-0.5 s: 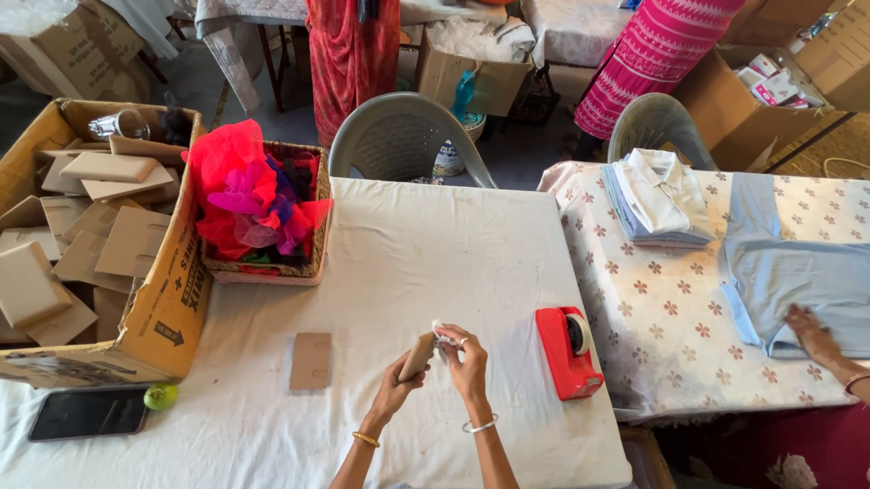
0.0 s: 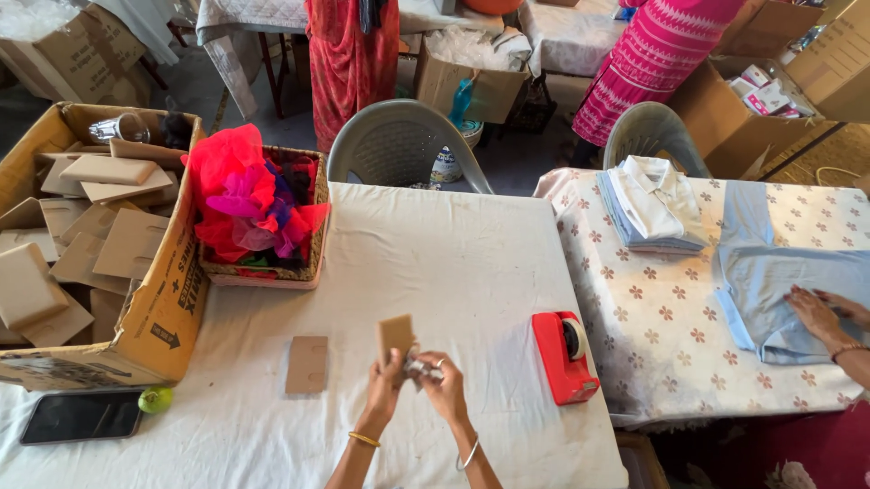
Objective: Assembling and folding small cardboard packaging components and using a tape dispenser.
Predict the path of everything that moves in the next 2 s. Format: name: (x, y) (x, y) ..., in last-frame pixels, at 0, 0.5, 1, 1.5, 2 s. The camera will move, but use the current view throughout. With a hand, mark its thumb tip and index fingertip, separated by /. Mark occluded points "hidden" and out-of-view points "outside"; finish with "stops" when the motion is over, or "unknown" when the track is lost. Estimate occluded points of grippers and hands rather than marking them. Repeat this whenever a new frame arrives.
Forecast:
small brown cardboard box: (397, 340) (400, 368) (385, 358) (380, 380) (402, 392)
small white crumpled cloth: (420, 367) (424, 354) (368, 387) (408, 369) (414, 376)
left hand: (399, 352)/(410, 346) (409, 370)/(405, 361) (366, 358)/(387, 361) (362, 371)/(388, 372) (387, 380)/(404, 374)
right hand: (418, 371)/(419, 355) (418, 358)/(420, 342) (363, 389)/(366, 372) (401, 368)/(403, 352) (412, 384)/(410, 361)

